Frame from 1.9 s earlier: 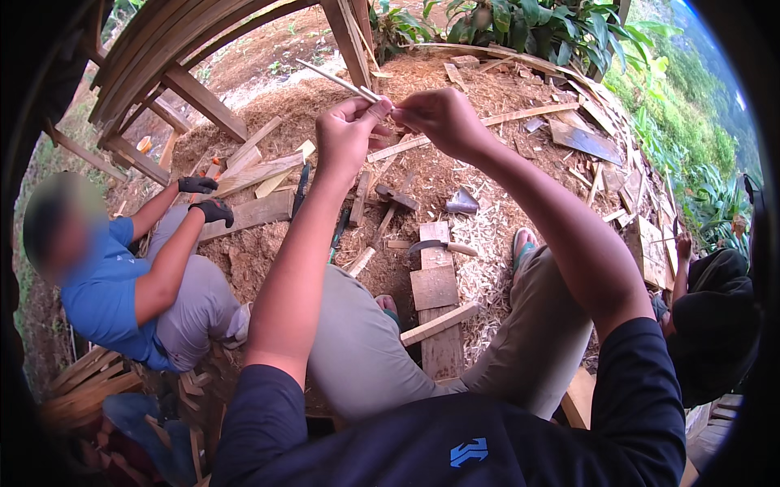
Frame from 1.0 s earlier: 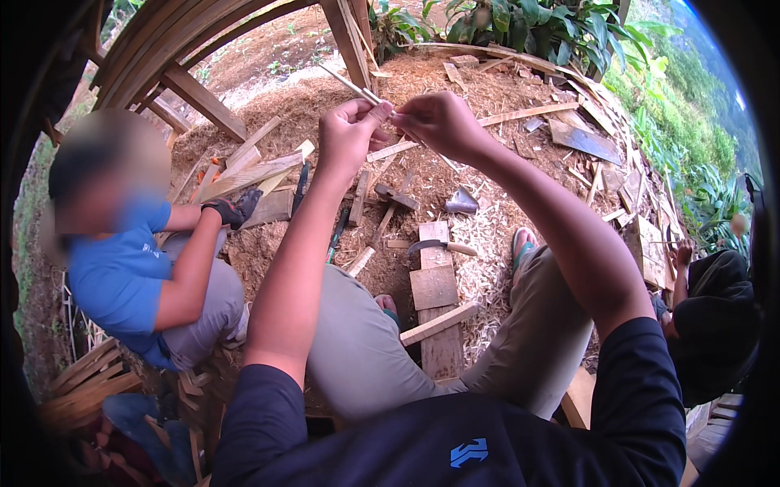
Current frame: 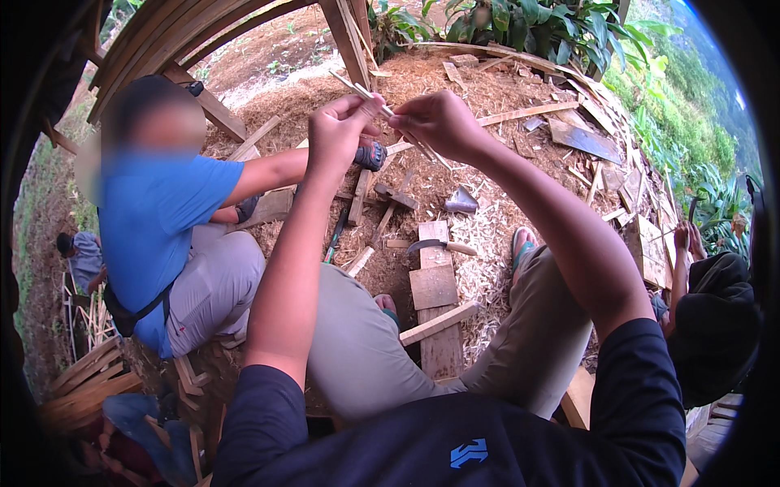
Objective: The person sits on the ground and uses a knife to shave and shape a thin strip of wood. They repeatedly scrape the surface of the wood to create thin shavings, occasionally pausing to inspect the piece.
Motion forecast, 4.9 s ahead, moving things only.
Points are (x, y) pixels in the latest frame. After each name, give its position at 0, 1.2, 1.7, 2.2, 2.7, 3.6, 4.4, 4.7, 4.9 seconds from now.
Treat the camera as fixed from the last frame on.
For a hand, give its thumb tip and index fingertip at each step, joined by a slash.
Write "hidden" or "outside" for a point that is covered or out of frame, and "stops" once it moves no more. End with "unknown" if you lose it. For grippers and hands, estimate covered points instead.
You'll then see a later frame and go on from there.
pair of thin carved wooden sticks: (388, 113) (382, 112) (391, 122) (374, 119) (372, 112) (387, 113) (352, 99) stops
left hand: (382, 98)/(379, 107) (361, 89)/(359, 96) (387, 103)/(381, 112) (350, 88)/(349, 97) (340, 84)/(344, 89) (392, 109)/(388, 117) (363, 98)/(367, 112) stops
right hand: (395, 123)/(394, 123) (393, 124)/(393, 125) (393, 125)/(392, 123) (392, 140)/(392, 141) (407, 147)/(415, 157) (410, 136)/(412, 140) (408, 117)/(408, 120) (424, 116)/(425, 113) (425, 105)/(425, 103)

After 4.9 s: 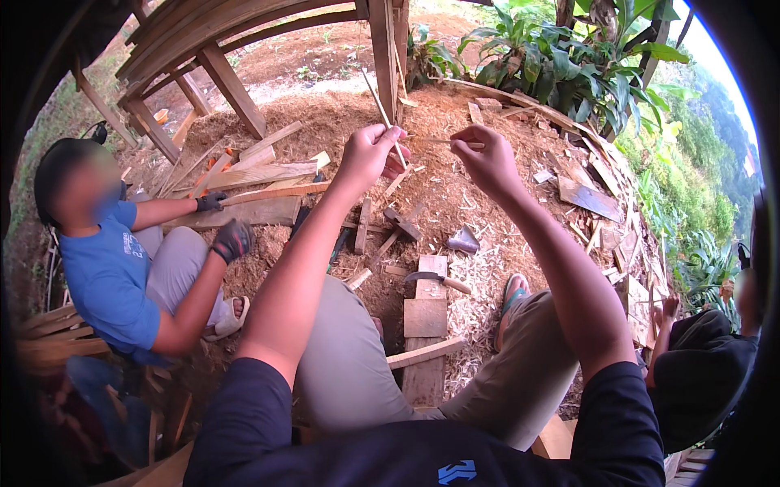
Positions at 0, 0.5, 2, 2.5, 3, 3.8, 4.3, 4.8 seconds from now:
pair of thin carved wooden sticks: (386, 122) (397, 120) (440, 160) (406, 147) (380, 157) (470, 132) (406, 163) (403, 158)
left hand: (397, 128)/(405, 139) (411, 132)/(408, 139) (438, 153)/(434, 164) (380, 118)/(387, 123) (381, 125)/(390, 126) (365, 118)/(357, 137) (407, 134)/(407, 145) (407, 138)/(407, 139)
right hand: (456, 143)/(455, 141) (437, 141)/(436, 133) (431, 176)/(441, 200) (433, 192)/(439, 202) (416, 212)/(428, 161) (461, 139)/(451, 150) (398, 185)/(386, 182) (397, 177)/(395, 168)

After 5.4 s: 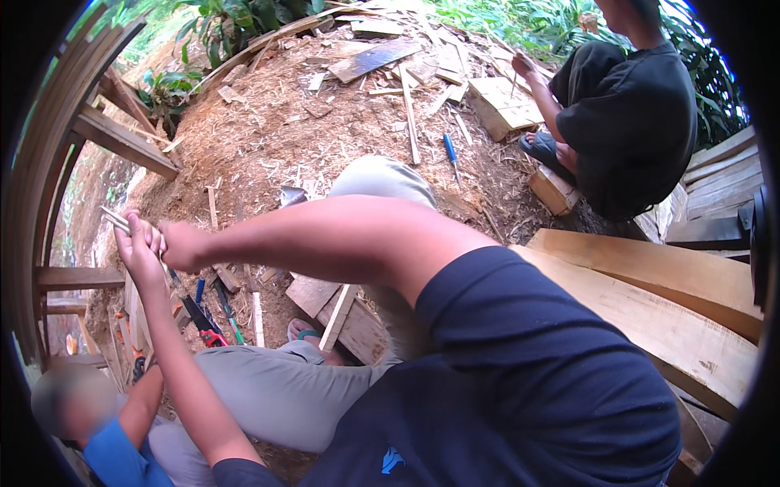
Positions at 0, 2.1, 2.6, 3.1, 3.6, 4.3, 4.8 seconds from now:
pair of thin carved wooden sticks: (140, 235) (135, 248) (495, 254) (523, 305) (508, 269) (207, 250) (286, 178)
left hand: (130, 214)/(138, 214) (129, 204)/(149, 210) (169, 231)/(176, 220) (172, 246)/(175, 238) (177, 236)/(183, 225) (163, 311)/(166, 303) (175, 298)/(178, 293)
right hand: (165, 257)/(166, 247) (157, 246)/(170, 246) (496, 214)/(492, 230) (522, 295)/(515, 307) (513, 208)/(504, 229) (222, 208)/(226, 209) (305, 177)/(303, 175)

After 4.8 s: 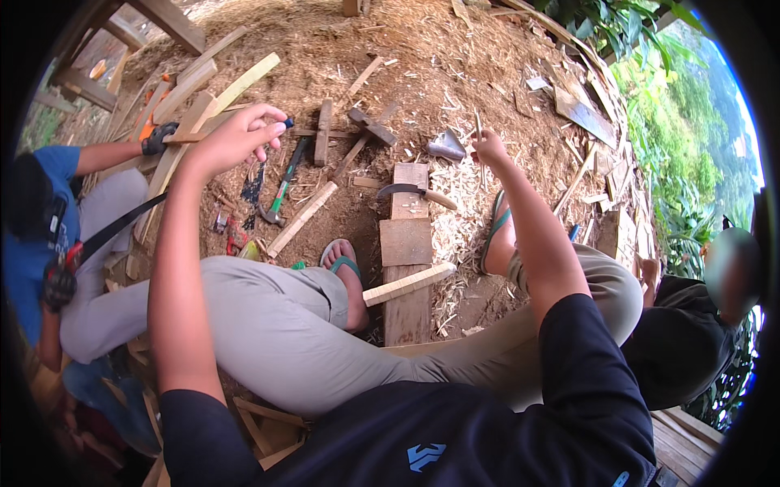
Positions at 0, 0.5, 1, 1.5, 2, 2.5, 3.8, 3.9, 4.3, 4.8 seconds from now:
pair of thin carved wooden sticks: (479, 136) (445, 139) (449, 140) (447, 138) (450, 141) (461, 151) stops
long flat wood strip: (575, 179) (575, 179) (575, 179) (575, 179) (575, 179) (575, 179) (620, 178) (620, 157) (501, 100) (336, 153)
left hand: (281, 125)/(283, 122) (307, 133)/(309, 128) (295, 135)/(295, 128) (295, 136)/(296, 132) (292, 136)/(294, 132) (284, 138)/(287, 133) (305, 142)/(309, 124) (307, 149)/(312, 122) (301, 106)/(301, 80) (298, 84)/(289, 63)
right hand: (471, 142)/(470, 138) (444, 149)/(442, 140) (457, 149)/(451, 136) (452, 146)/(449, 137) (457, 149)/(454, 145) (501, 149)/(500, 149) (586, 188)/(581, 198) (585, 167)/(579, 175) (519, 158)/(508, 181) (453, 235)/(448, 235)

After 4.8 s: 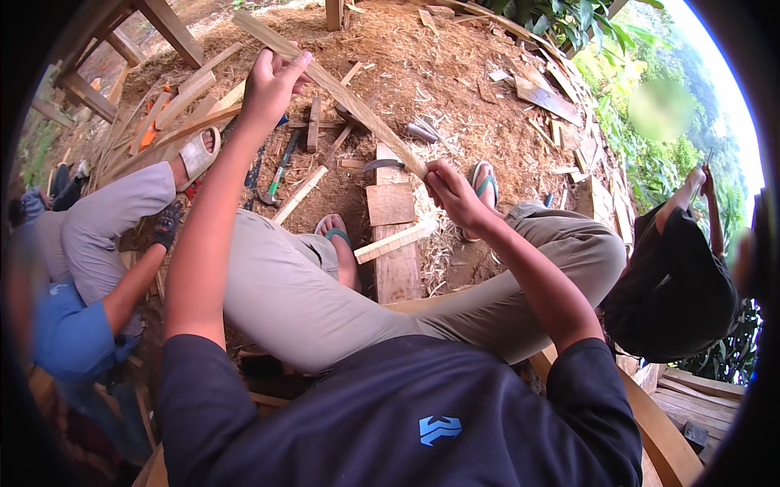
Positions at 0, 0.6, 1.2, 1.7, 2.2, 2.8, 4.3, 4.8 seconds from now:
long flat wood strip: (334, 90) (326, 95) (347, 112) (344, 114) (345, 113) (368, 125) (357, 109) (369, 111)
short pale wooden batten: (392, 242) (391, 241) (385, 243) (390, 241) (394, 238) (461, 127) (474, 124) (474, 124)
curved knife with wooden handle: (392, 163) (392, 163) (392, 163) (392, 163) (392, 163) (392, 163) (392, 163) (436, 151)
left hand: (307, 53)/(298, 45) (330, 80)/(322, 78) (344, 92)/(338, 91) (347, 96)/(343, 88) (346, 89)/(342, 87) (370, 95)/(367, 94) (359, 90)/(354, 85) (374, 89)/(363, 86)
right hand: (429, 175)/(425, 179) (430, 233)/(416, 215) (413, 235)/(405, 223) (424, 244)/(415, 226) (419, 244)/(421, 232) (458, 152)/(457, 160) (414, 174)/(419, 161) (442, 168)/(451, 167)

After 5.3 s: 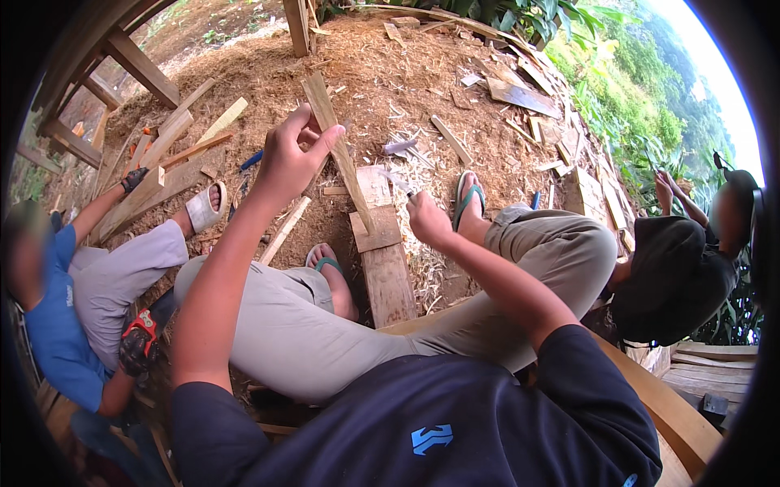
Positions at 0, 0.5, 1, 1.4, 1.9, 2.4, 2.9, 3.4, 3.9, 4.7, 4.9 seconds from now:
long flat wood strip: (339, 149) (320, 142) (315, 139) (322, 138) (334, 140) (329, 139) (354, 155) (344, 148) (370, 115) (334, 124) (328, 124)
short pale wooden batten: (451, 140) (451, 140) (451, 137) (456, 133) (423, 227) stops
curved knife with wooden handle: (406, 190) (384, 193) (384, 193) (384, 193) (384, 193) (390, 199) (467, 175) (467, 162) (466, 149) (425, 154) (419, 148)
left hand: (340, 129)/(329, 124) (314, 121)/(308, 118) (301, 110)/(297, 112) (312, 109)/(306, 110) (332, 117)/(325, 114) (329, 113)/(317, 113) (358, 127)/(349, 121) (352, 102)/(355, 109) (378, 83)/(364, 100) (346, 82)/(344, 99) (329, 83)/(327, 99)
right hand: (407, 204)/(418, 204) (401, 183)/(401, 183) (462, 163)/(468, 158) (456, 162)/(462, 167) (431, 203)/(435, 199) (405, 215)/(404, 211) (460, 171)/(473, 171) (416, 202)/(418, 206) (473, 178)/(470, 182) (434, 173)/(433, 180) (428, 170)/(427, 177)

